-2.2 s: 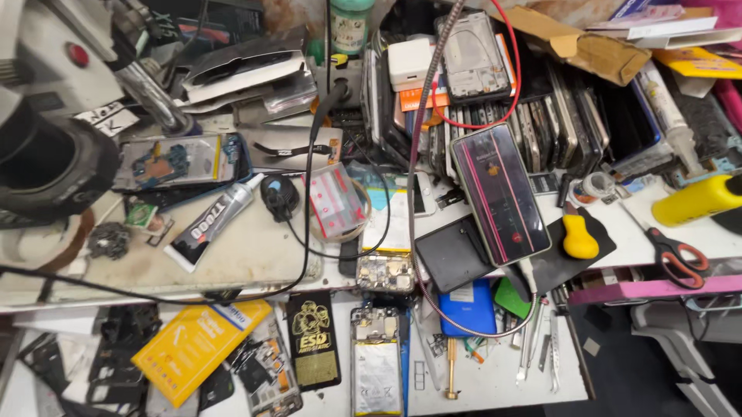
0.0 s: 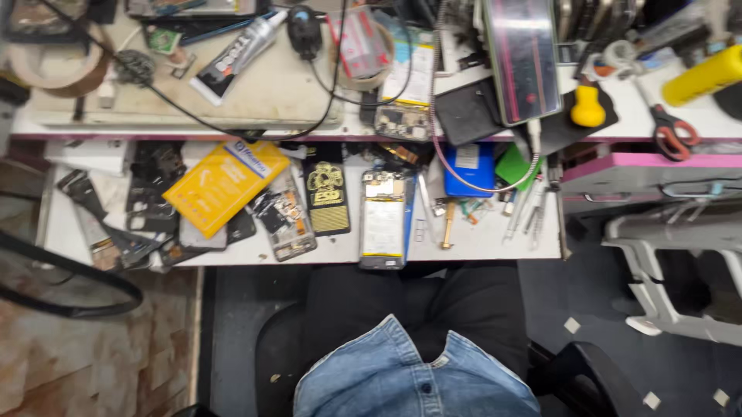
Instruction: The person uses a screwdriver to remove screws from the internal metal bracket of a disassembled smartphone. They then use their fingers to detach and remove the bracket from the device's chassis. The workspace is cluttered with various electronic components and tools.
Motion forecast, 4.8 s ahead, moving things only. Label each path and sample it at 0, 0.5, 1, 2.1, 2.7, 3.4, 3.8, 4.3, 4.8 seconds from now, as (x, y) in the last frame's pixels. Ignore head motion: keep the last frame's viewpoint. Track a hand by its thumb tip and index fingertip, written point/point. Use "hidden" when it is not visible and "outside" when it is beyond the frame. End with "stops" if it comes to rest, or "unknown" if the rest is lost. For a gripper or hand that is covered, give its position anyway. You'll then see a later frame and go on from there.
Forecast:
opened smartphone chassis with white battery: (383, 219) (383, 219) (406, 229) (377, 260) (402, 262) (397, 256) (381, 267) (380, 267) (379, 261)
silver precision screwdriver with red cap: (522, 208) (522, 208) (522, 208) (522, 208) (559, 201) (532, 230) (488, 224) (471, 211) (485, 217)

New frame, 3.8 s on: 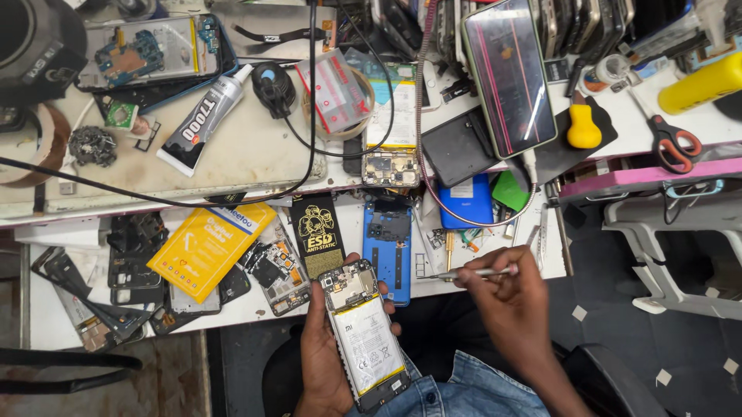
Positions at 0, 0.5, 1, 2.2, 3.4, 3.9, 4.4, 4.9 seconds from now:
opened smartphone chassis with white battery: (364, 336) (340, 350) (331, 347) (333, 335) (363, 356) (376, 351) (371, 361) (369, 358)
silver precision screwdriver with red cap: (472, 273) (453, 279) (469, 290) (451, 274) (450, 310) (456, 318) stops
left hand: (309, 286)/(360, 259) (305, 292)/(363, 260) (339, 293)/(376, 273) (345, 288)/(364, 280) (371, 292)/(394, 282) (386, 296)/(392, 286) stops
right hand: (466, 275)/(490, 268) (451, 280)/(471, 271) (476, 286)/(503, 284) (448, 271)/(466, 267) (455, 310)/(478, 313) (455, 313)/(483, 329) stops

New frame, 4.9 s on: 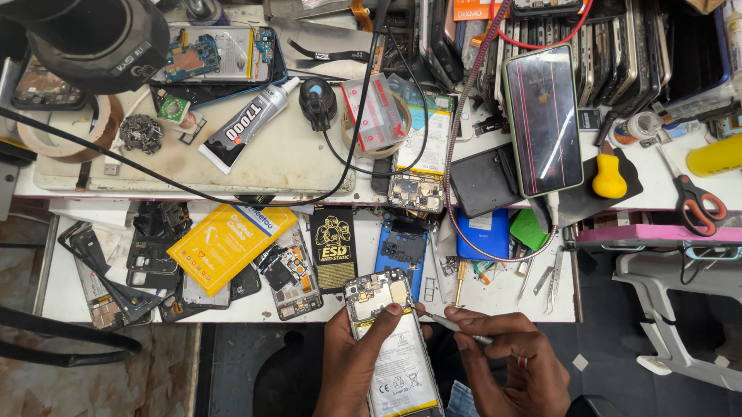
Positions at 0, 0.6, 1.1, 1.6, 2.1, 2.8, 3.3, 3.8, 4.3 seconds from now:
opened smartphone chassis with white battery: (394, 351) (391, 352) (391, 354) (390, 350) (391, 351) (384, 348) (352, 342) (359, 345) (386, 351)
silver precision screwdriver with red cap: (466, 331) (462, 333) (469, 329) (473, 328) (470, 318) (467, 327) (451, 293) (438, 293) (489, 306)
left hand: (397, 307)/(403, 299) (404, 312)/(411, 304) (406, 314)/(412, 307) (405, 312)/(410, 305) (405, 311)/(411, 305) (399, 313)/(403, 307) (357, 302)/(358, 293) (363, 304)/(368, 298) (393, 309)/(400, 299)
right hand: (464, 334)/(491, 348) (458, 334)/(484, 346) (452, 342)/(479, 324) (452, 326)/(473, 304) (457, 330)/(476, 292) (444, 330)/(462, 311) (440, 294)/(454, 294) (427, 291)/(439, 292) (488, 309)/(515, 305)

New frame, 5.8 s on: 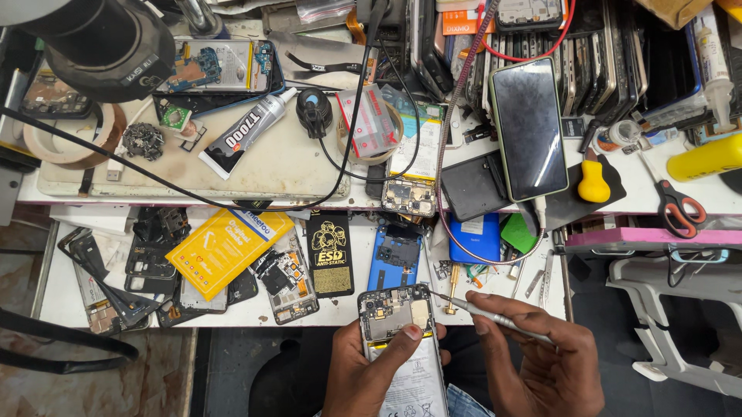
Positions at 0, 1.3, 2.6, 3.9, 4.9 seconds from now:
opened smartphone chassis with white battery: (403, 368) (392, 350) (391, 337) (389, 336) (391, 330)
silver precision screwdriver with red cap: (495, 317) (462, 302) (466, 312) (456, 302) (466, 294)
left hand: (417, 330)/(428, 318) (393, 310)/(408, 300) (400, 300)/(410, 298) (399, 299)/(405, 302) (397, 293)/(401, 293)
right hand: (488, 317)/(527, 310) (450, 307)/(467, 293) (449, 315)/(469, 299) (446, 301)/(464, 298) (445, 297)/(462, 269)

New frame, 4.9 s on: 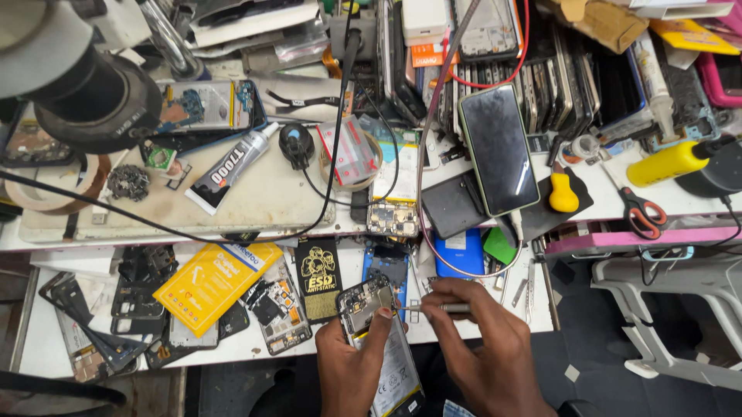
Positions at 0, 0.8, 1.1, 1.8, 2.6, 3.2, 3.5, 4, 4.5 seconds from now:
opened smartphone chassis with white battery: (381, 350) (378, 344) (379, 347) (374, 359) (376, 344) (346, 343) (349, 345) (352, 346) (357, 340)
silver precision screwdriver with red cap: (450, 308) (453, 307) (455, 309) (460, 293) (436, 298) (464, 293) hidden hidden hidden
left hand: (385, 312)/(390, 312) (388, 304)/(390, 298) (391, 305)/(394, 301) (379, 315)/(382, 308) (379, 305)/(388, 304) (343, 307)/(354, 300) (346, 309)/(355, 304) (351, 311)/(359, 305) (358, 307)/(361, 303)
right hand: (430, 312)/(444, 284) (446, 326)/(450, 276) (450, 317)/(455, 277) (463, 284)/(468, 268) (435, 292)/(440, 280) (453, 293)/(454, 279) (400, 279)/(413, 260) (392, 280)/(405, 255) (388, 283)/(402, 257)

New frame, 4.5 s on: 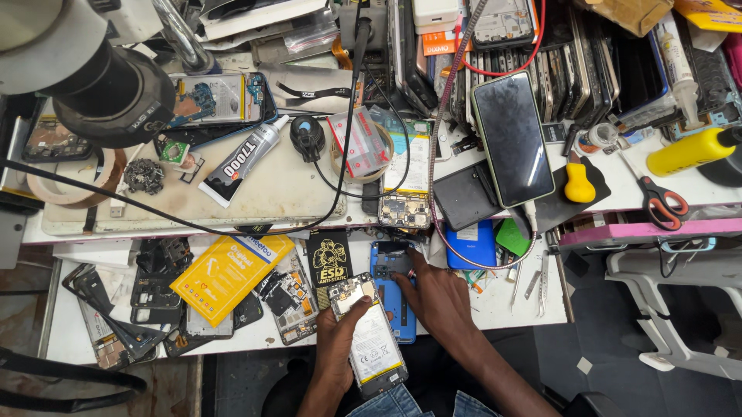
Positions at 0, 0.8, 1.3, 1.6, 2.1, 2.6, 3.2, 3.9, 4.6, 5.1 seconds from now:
opened smartphone chassis with white battery: (368, 334) (367, 332) (369, 333) (376, 338) (399, 357) (412, 361) (433, 356) (440, 354) stops
silver precision screwdriver with red cap: hidden (437, 275) (436, 274) (463, 310) (517, 315) (527, 311) (520, 323) (507, 334) (498, 333) (496, 330)
black motherboard cover bracket: (394, 262) (397, 265) (403, 273) (418, 286) (460, 320) (464, 307) (464, 304) (439, 305) stops
left hand: (368, 301)/(372, 296) (367, 299)/(372, 296) (368, 300)/(372, 293) (378, 300)/(383, 294) (410, 313)/(415, 306) (419, 318)/(420, 299) (404, 305)/(425, 296) (397, 297)/(435, 295) (447, 313)/(450, 301) (450, 313)/(452, 303)
right hand: (399, 277)/(413, 251) (415, 268)/(420, 264) (419, 276)/(413, 261) (438, 326)/(435, 282) (477, 315)/(480, 314) (481, 316)/(477, 279) (490, 313)/(483, 313) (460, 315)/(474, 299) (462, 317)/(473, 287) (463, 316)/(475, 283)

